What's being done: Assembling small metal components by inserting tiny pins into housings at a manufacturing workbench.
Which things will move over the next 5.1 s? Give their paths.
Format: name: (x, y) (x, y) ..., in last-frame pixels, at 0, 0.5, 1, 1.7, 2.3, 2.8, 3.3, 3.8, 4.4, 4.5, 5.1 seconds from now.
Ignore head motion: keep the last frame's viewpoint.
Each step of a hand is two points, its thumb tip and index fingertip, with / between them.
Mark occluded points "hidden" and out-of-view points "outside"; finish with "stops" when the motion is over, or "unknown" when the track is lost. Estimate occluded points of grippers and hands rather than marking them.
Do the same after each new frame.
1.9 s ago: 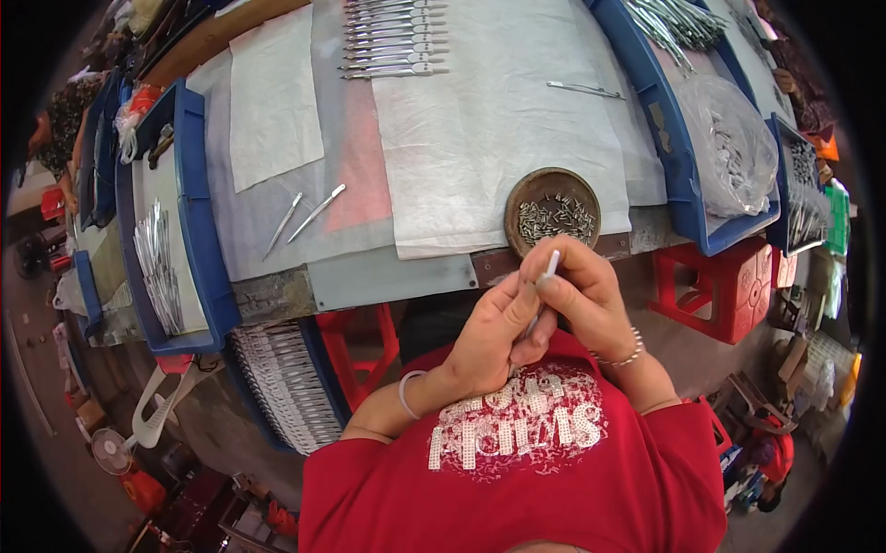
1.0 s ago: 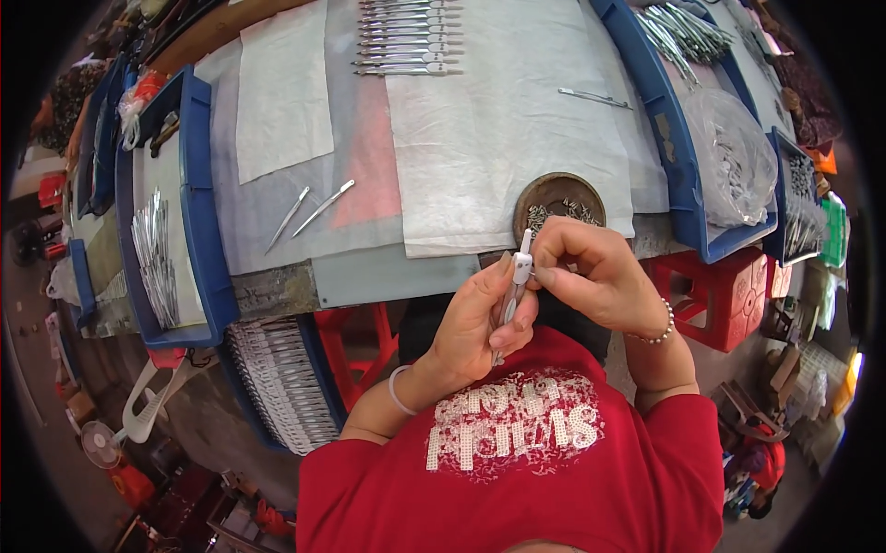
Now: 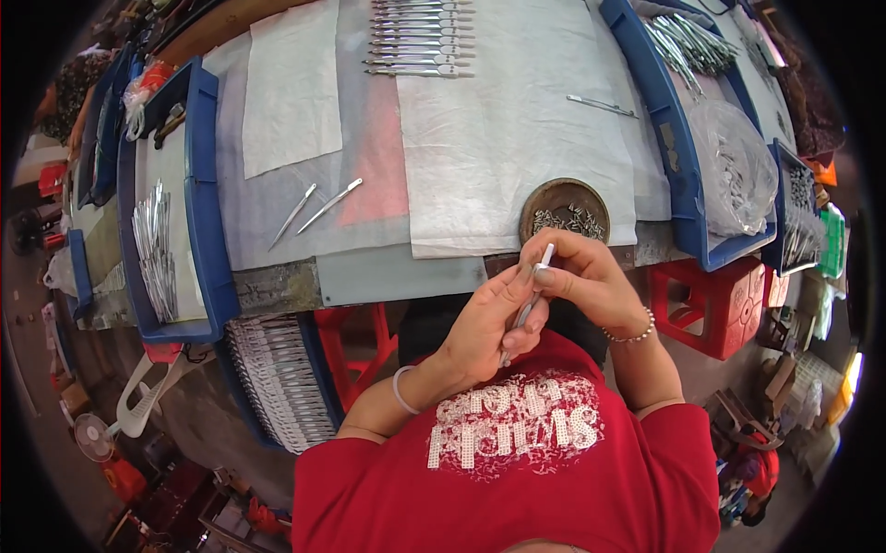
metal drafting compass with white head: (530, 299) (478, 322) (421, 88) stops
pointed metal compass leg: (293, 214) (293, 214) (293, 214) (293, 214) (290, 212) (286, 209) (511, 279) (524, 294) (522, 292) (522, 291) (511, 260)
left hand: (522, 264)/(547, 278) (496, 276)/(524, 275) outside outside/(630, 539) (327, 210)/(318, 192) (274, 184)/(269, 181) (496, 307)/(491, 283) (527, 332)/(515, 320) (524, 319)/(521, 308) (525, 319)/(521, 307) (497, 291)/(495, 280)
right hand: (542, 269)/(529, 260) (521, 312)/(512, 299) (456, 88)/(451, 79) (502, 213)/(493, 198) (503, 270)/(496, 251) (469, 333)/(455, 313) (527, 250)/(512, 259) (523, 261)/(512, 275) (516, 252)/(507, 267) (514, 251)/(506, 266) (610, 124)/(609, 104)

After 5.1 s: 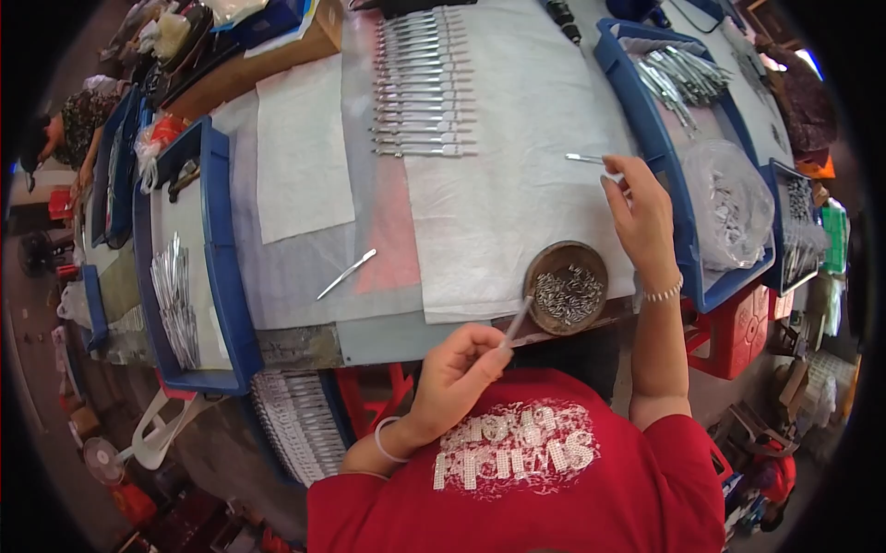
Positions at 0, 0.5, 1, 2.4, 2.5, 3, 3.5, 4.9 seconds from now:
pointed metal compass leg: (515, 325) (451, 359) (508, 340) (530, 372) (536, 363) (549, 367) (578, 363) (571, 361)
metal compass leg with lead holder: (595, 160) (618, 178) (529, 351) (534, 370) (541, 359) (556, 358) (571, 359) (568, 361)
left hand: (503, 355)/(501, 344) (447, 356)/(453, 343) (514, 352)/(523, 333) (544, 347)/(540, 346) (549, 334)/(544, 334) (567, 329)/(562, 332) (579, 313)/(598, 344) (581, 328)/(593, 351)
right hand: (607, 183)/(606, 162) (614, 183)/(609, 165) (531, 341)/(535, 332) (543, 325)/(553, 332) (545, 307)/(556, 316) (560, 299)/(575, 312) (604, 333)/(611, 342) (714, 204)/(717, 197)

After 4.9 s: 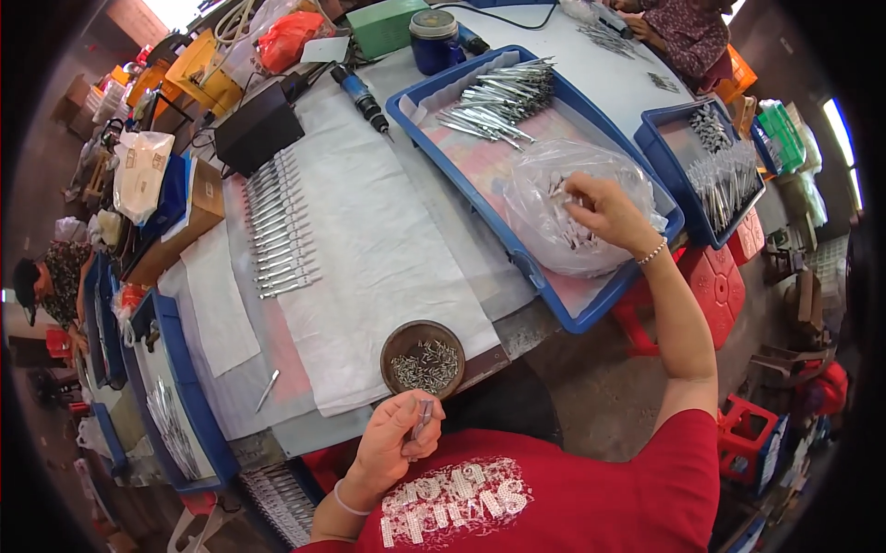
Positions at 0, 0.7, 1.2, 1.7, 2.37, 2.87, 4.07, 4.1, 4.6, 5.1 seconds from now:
pointed metal compass leg: (418, 426) (425, 448) (414, 452) (405, 456) (412, 446) (410, 444) (388, 436) (388, 435) (395, 430) (397, 440)
metal compass leg with lead holder: (424, 426) (428, 449) (418, 454) (408, 457) (416, 445) (413, 444) (391, 436) (391, 436) (398, 431) (401, 441)
white plastic compass head: hidden (451, 375) (404, 428) (402, 436) (407, 420) (401, 419) (388, 403) (387, 402) (396, 399) (398, 409)
left hand: (407, 399)/(436, 414) (420, 417)/(448, 429) (409, 441)/(388, 428) (395, 426)/(426, 439) (397, 410)/(421, 423) (392, 410)/(417, 420) (370, 404)/(397, 413) (371, 404)/(397, 413) (379, 399)/(407, 409) (384, 413)/(405, 423)
right hand: (572, 208)/(574, 199) (464, 376)/(447, 363) (405, 439)/(398, 416) (395, 370)/(382, 383) (370, 350)/(363, 365) (357, 352)/(353, 365) (445, 350)/(446, 347) (445, 351)/(445, 347) (432, 389)/(424, 385) (406, 423)/(408, 417)

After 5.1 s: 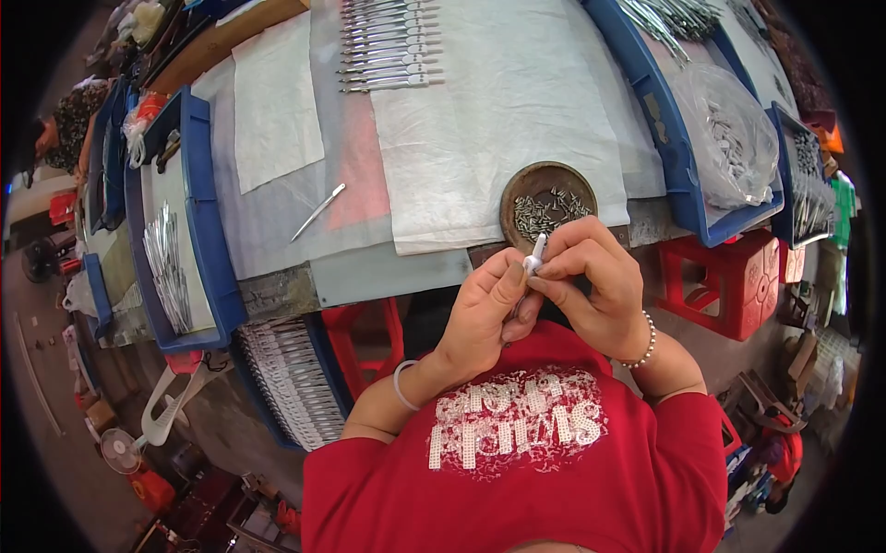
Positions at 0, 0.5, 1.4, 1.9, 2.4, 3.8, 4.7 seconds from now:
pointed metal compass leg: (519, 301) (513, 305) (502, 312) (504, 306) (512, 310) (380, 98) (384, 100)
pointed metal compass leg: (318, 212) (318, 212) (318, 212) (318, 212) (318, 212) (318, 212) (439, 248)
metal compass leg with lead holder: (523, 303) (517, 306) (506, 313) (508, 307) (516, 312) (381, 93) (384, 95)
white plastic compass head: (534, 259) (557, 305) (520, 268) (522, 261) (528, 266) hidden (427, 91)
left hand: (514, 260)/(532, 280) (535, 303)/(559, 294) (491, 265)/(531, 287) (495, 258)/(529, 279) (510, 265)/(531, 284) (306, 237)/(295, 214) (434, 259)/(420, 247)
right hand: (539, 280)/(552, 272) (542, 318)/(543, 291) (566, 206)/(566, 202) (543, 267)/(546, 266) (534, 268)/(535, 258) (430, 93)/(424, 85) (496, 261)/(475, 244)

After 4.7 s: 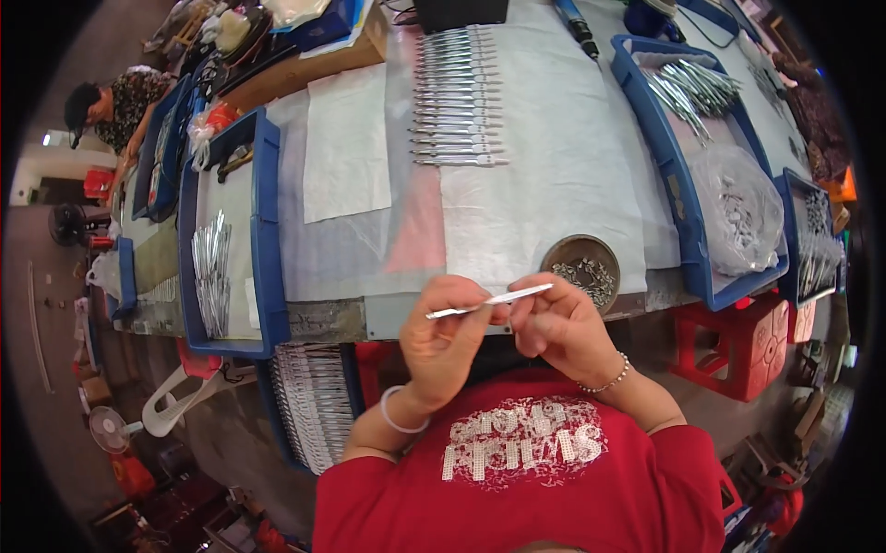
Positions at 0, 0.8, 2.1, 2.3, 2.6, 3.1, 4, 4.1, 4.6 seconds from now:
pointed metal compass leg: (490, 300) (556, 343) (562, 330) (557, 342) (537, 336) (548, 306) (527, 319) (524, 320) (509, 325)
left hand: (488, 308)/(480, 297) (556, 346)/(556, 346) (552, 322)/(565, 325) (545, 336)/(559, 339) (529, 331)/(540, 325) (535, 315)/(534, 310) (523, 307)/(539, 299) (517, 307)/(534, 297) (500, 314)/(518, 296)
right hand: (537, 314)/(521, 299) (557, 317)/(555, 320) (591, 501)/(590, 507) (582, 497)/(580, 503) (585, 478)/(582, 484) (688, 360)/(688, 359) (650, 91)/(652, 80) (650, 91)/(651, 82) (676, 68)/(686, 65)

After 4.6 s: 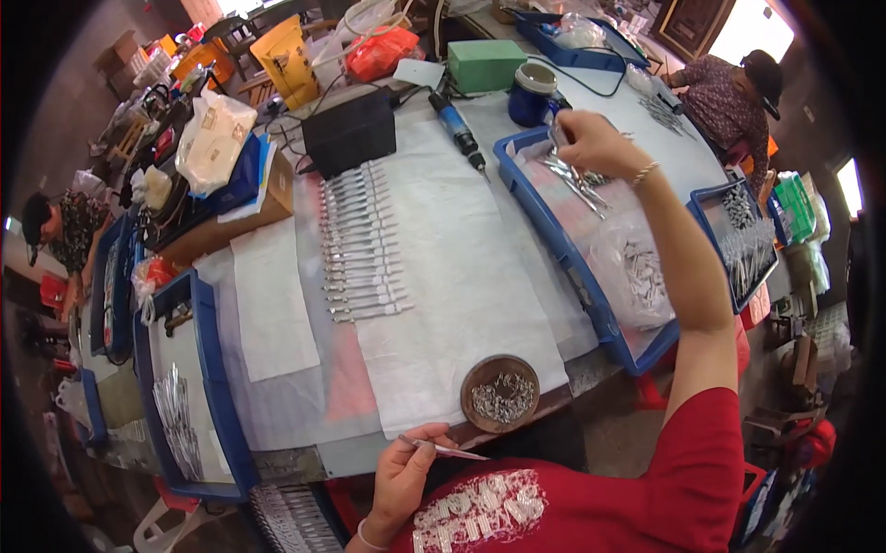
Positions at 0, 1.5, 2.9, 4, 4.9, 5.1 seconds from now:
pointed metal compass leg: (443, 449) (452, 450) (481, 463) (519, 452) (518, 445) (525, 450)
bunch of metal compass legs: (559, 140) (520, 282) stops
metal compass leg with lead holder: hidden (478, 441) (487, 462) (524, 453) (523, 446) (530, 451)
left hand: (429, 446)/(443, 426) (455, 455)/(460, 442) (478, 437)/(478, 439) (508, 425)/(531, 446) (510, 423)/(528, 441) (519, 425)/(538, 443)
right hand: (558, 159)/(567, 150) (468, 445)/(466, 438) (469, 415)/(483, 424) (667, 282)/(663, 292) (616, 255)/(621, 249) (622, 253)/(624, 247)

